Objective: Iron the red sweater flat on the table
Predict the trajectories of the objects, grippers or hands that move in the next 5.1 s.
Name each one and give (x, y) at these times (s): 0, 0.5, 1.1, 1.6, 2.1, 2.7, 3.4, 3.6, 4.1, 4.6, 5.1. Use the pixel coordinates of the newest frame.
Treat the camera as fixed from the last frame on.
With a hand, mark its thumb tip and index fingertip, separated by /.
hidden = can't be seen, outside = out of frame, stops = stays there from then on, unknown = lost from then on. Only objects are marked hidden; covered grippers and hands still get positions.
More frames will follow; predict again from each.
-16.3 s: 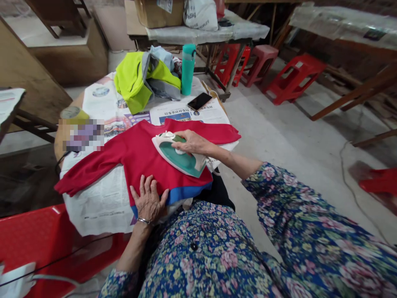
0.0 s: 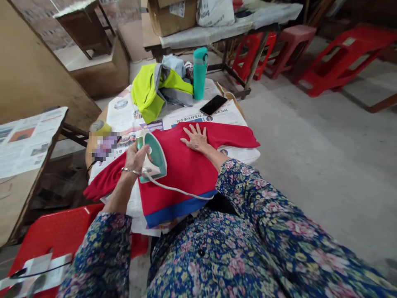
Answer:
green and white clothes iron: (151, 156) (168, 169) (153, 172) (174, 165) (165, 181) (159, 174) (164, 159) (165, 156) (161, 178) (180, 176) (159, 174)
left hand: (152, 145)/(147, 148) (170, 161)/(165, 166) (154, 162)/(148, 168) (176, 156)/(171, 161) (167, 174)/(160, 181) (160, 165)/(154, 171) unknown
right hand: (180, 139)/(181, 129) (182, 139)/(182, 129) (181, 139)/(181, 128) (179, 145)/(175, 136) (179, 145)/(175, 135) (179, 146)/(175, 135) (180, 145)/(174, 137) (182, 142)/(179, 133) (181, 142)/(181, 131) (181, 146)/(176, 137) (178, 150)/(173, 140)

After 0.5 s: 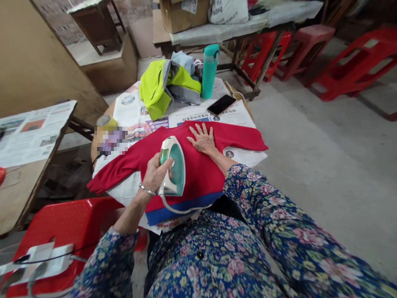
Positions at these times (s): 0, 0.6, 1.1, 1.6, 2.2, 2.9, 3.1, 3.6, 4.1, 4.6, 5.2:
green and white clothes iron: (172, 167) (157, 169) (178, 163) (168, 179) (162, 171) (168, 157) (169, 154) (165, 176) (183, 175) (163, 172) (169, 171)
left hand: (174, 159)/(169, 163) (158, 159)/(151, 165) (180, 154)/(175, 159) (171, 172)/(163, 178) (164, 162)/(158, 168) unknown
right hand: (187, 138)/(187, 127) (186, 137)/(186, 127) (184, 144)/(180, 134) (184, 144)/(180, 134) (183, 144)/(180, 134) (185, 143)/(178, 136) (186, 141)/(184, 132) (186, 141)/(186, 130) (185, 145)/(180, 136) (182, 149)/(178, 138) (186, 149)/(181, 139)

